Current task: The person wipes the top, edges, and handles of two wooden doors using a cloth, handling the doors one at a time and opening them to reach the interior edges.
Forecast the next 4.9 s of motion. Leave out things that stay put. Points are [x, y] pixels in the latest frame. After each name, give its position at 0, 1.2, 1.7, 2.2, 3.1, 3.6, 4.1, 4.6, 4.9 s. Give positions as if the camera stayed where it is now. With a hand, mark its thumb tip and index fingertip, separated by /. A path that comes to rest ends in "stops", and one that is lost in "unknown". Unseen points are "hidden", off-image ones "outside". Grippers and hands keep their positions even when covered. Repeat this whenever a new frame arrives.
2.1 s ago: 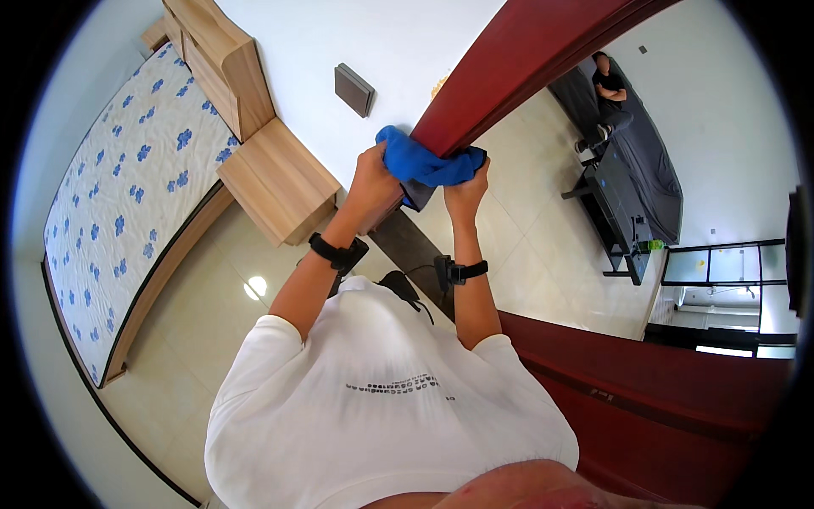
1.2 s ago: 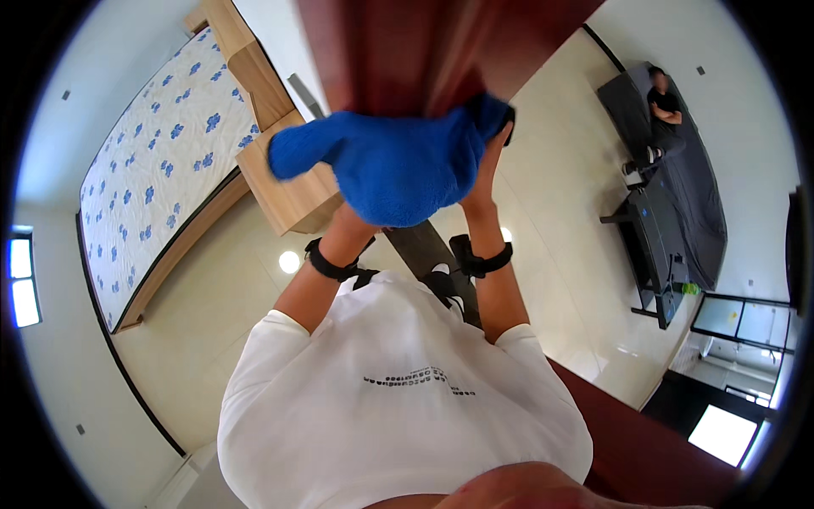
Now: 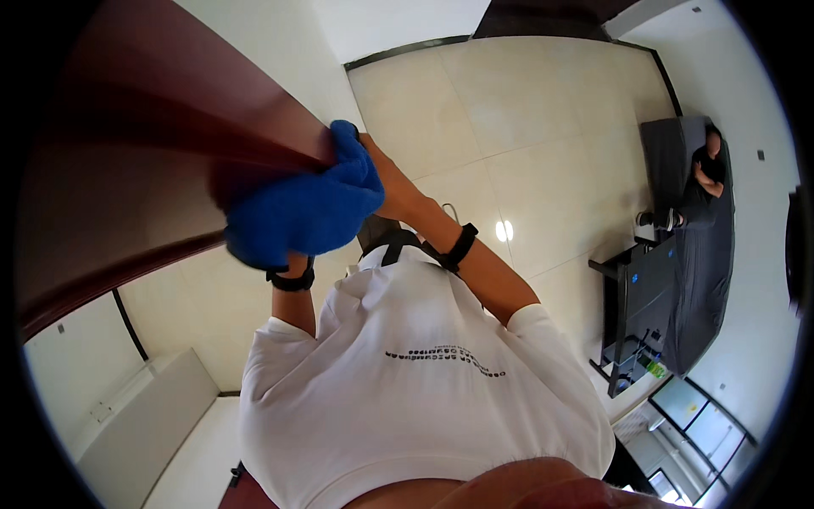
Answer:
blue and gray cloth: [305, 210] [390, 130] [513, 4] outside outside outside outside outside outside
left hand: [310, 203]/[299, 188] [391, 135]/[386, 126] outside outside outside outside outside unknown
right hand: [337, 190]/[342, 136] [427, 86]/[413, 73] [514, 17]/outside outside unknown

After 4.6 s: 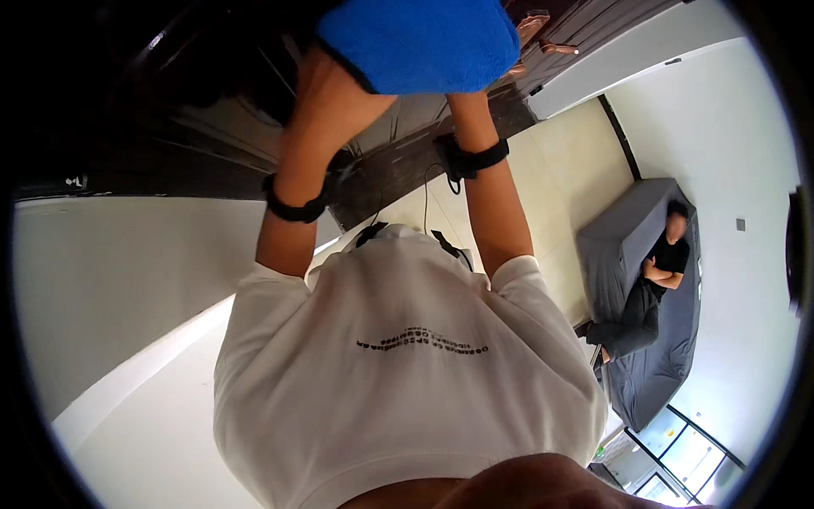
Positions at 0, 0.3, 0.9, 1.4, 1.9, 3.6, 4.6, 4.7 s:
blue and gray cloth: [420, 45] [405, 91] [341, 106] [340, 36] [316, 32] outside [538, 24] [525, 40]
left hand: [393, 69]/[377, 32] [384, 94]/[382, 84] [285, 107]/[287, 102] [264, 82]/[262, 65] [313, 80]/[280, 52] [517, 17]/outside [514, 46]/[509, 29] [501, 65]/[494, 53]
right hand: [415, 34]/[429, 10] [395, 90]/[405, 64] [359, 117]/[366, 80] [413, 24]/[419, 5] [338, 29]/outside outside [536, 10]/outside [526, 20]/[539, 6]

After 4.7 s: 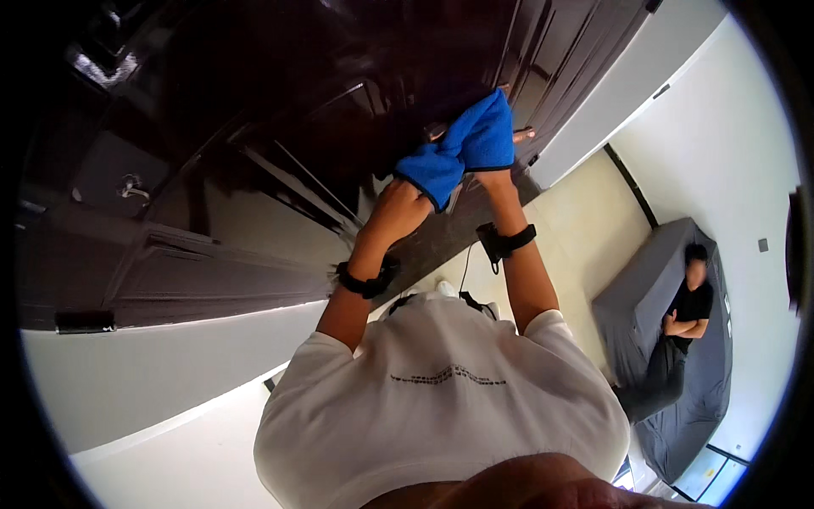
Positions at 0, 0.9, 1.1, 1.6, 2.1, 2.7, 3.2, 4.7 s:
blue and gray cloth: [460, 149] [439, 206] [425, 198] [425, 136] [355, 219] [395, 200] [426, 201] [386, 353]
left hand: [431, 190]/[428, 174] [441, 211]/[433, 195] [434, 212]/[427, 196] [411, 187]/[411, 167] [329, 226]/[332, 225] [362, 218]/[349, 197] [413, 225]/[407, 206] [357, 351]/[358, 341]
right hand: [463, 122]/[475, 100] [420, 219]/[418, 199] [408, 218]/[405, 195] [405, 144]/[404, 124] [342, 206]/[340, 187] [419, 153]/[419, 139] [439, 196]/[441, 173] [400, 363]/[394, 354]

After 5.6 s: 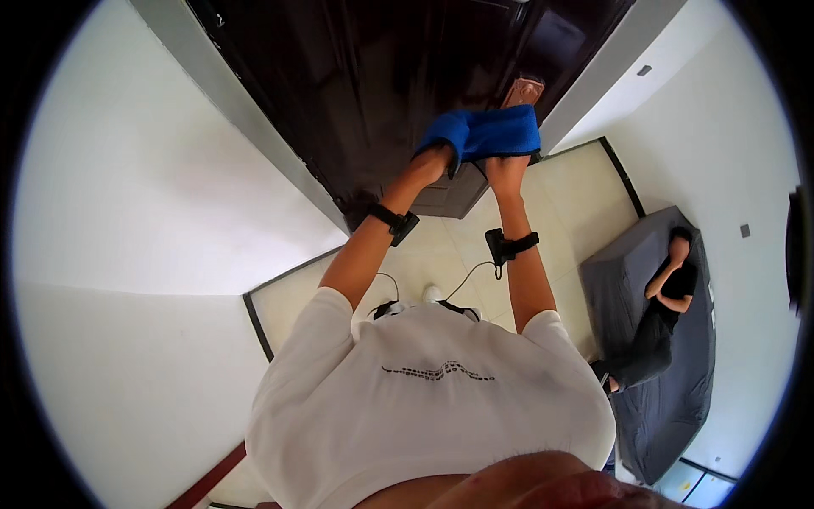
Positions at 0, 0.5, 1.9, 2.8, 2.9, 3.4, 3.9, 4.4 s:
blue and gray cloth: [481, 135] [484, 108] [484, 144] [500, 161] [500, 167] [482, 200] [476, 228] [454, 219]
dark brown door with copper handle: [407, 83] [410, 90] [409, 101] [433, 121] [432, 123] [442, 152] [425, 153] [421, 169]
left hand: [470, 134]/[470, 122] [482, 114]/[477, 96] [476, 150]/[485, 136] [469, 190]/[474, 170] [465, 197]/[471, 176] [448, 223]/[454, 206] [459, 231]/[470, 211] [446, 218]/[449, 205]
right hand: [497, 141]/[497, 129] [496, 113]/[498, 98] [488, 154]/[493, 151] [489, 152]/[500, 146] [489, 158]/[497, 152] [476, 205]/[484, 192] [486, 231]/[493, 213] [455, 219]/[464, 193]

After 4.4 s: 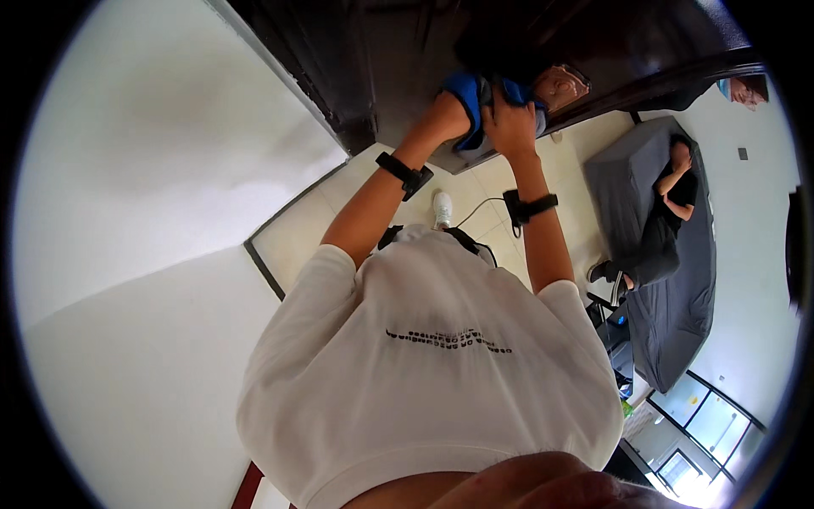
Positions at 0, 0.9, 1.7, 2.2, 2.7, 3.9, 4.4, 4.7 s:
blue and gray cloth: [486, 104] [487, 114] [561, 126] [554, 138] [538, 135] [537, 42] [537, 32] [549, 51]
dark brown door with copper handle: [439, 57] [452, 64] [442, 77] [443, 79] [444, 64] [435, 16] [427, 9] [425, 8]
left hand: [476, 104]/[477, 91] [473, 93]/[474, 90] [494, 127]/[491, 110] [494, 129]/[496, 112] [499, 117]/[499, 101] [507, 75]/[496, 71] [506, 69]/[502, 62] [509, 62]/[510, 53]
right hand: [489, 104]/[494, 77] [515, 125]/[512, 102] [580, 138]/[597, 106] [571, 145]/[583, 117] [558, 140]/[561, 113] [554, 45]/[547, 24] [562, 36]/[559, 15] [575, 53]/[575, 36]

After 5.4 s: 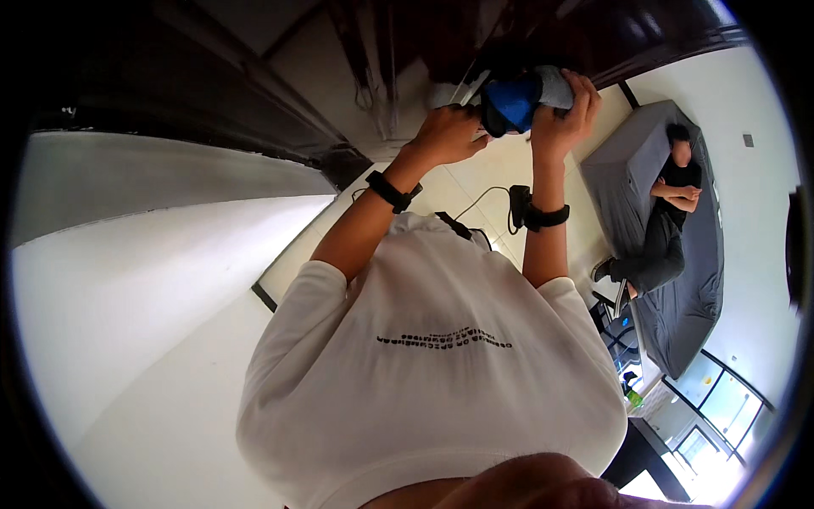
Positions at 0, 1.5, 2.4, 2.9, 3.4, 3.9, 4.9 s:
blue and gray cloth: [524, 99] [500, 82] [488, 30] [491, 25] outside outside outside
dark brown door with copper handle: [369, 76] [341, 49] [352, 33] outside outside stops
left hand: [485, 134]/[472, 126] [484, 117]/[483, 107] [451, 72]/[440, 66] [429, 66]/[420, 54] [517, 34]/[487, 33] outside outside
right hand: [556, 94]/[569, 72] [508, 83]/[552, 71] [506, 42]/[504, 4] [502, 29]/outside outside outside outside

